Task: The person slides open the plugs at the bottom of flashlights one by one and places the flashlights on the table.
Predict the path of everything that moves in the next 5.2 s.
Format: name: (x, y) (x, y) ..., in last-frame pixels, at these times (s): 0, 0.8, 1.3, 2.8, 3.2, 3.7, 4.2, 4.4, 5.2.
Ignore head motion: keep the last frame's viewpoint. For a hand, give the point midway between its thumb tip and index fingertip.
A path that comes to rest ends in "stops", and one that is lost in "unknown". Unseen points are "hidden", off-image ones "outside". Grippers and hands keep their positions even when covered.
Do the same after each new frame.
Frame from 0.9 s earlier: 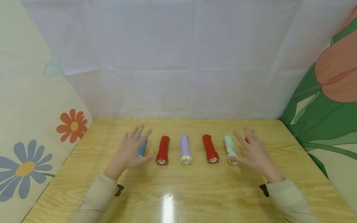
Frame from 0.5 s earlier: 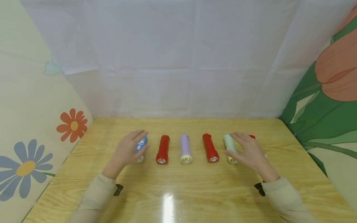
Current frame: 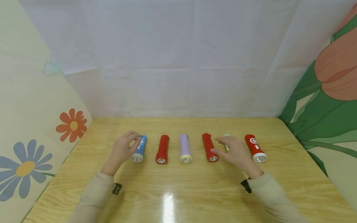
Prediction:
left hand: (141, 139) (137, 140) (136, 139) (135, 134) (135, 134) (135, 135) (137, 137) (138, 137) (140, 138)
right hand: (215, 147) (184, 152) (170, 154) (142, 154) (140, 153) stops

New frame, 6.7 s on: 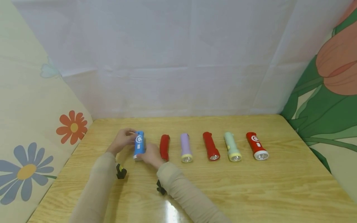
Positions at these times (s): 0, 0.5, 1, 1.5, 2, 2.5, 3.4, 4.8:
left hand: (137, 135) (136, 133) (136, 132) (135, 131) (136, 132) (136, 133) (135, 137) (133, 143)

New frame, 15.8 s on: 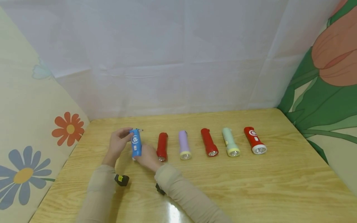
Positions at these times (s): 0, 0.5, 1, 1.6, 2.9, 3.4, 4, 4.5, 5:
blue flashlight with white rim: (136, 144) (137, 144) (137, 145) (138, 145) (140, 146) (140, 146) (140, 147) (141, 150) (141, 150)
left hand: (133, 131) (134, 133) (136, 134) (137, 134) (141, 136) (140, 136) (140, 136) (141, 134) (145, 133)
right hand: (136, 154) (136, 154) (136, 155) (137, 154) (138, 154) (139, 154) (139, 155) (143, 149) (150, 151)

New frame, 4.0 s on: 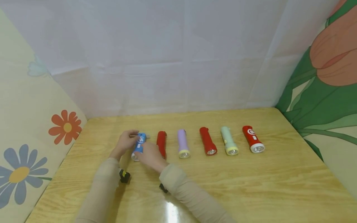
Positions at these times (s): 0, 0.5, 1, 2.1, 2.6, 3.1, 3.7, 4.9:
left hand: (139, 135) (140, 133) (143, 132) (155, 132) (157, 132) (159, 133) (160, 133) (157, 130)
right hand: (138, 154) (142, 148) (149, 150) (163, 152) (162, 154) stops

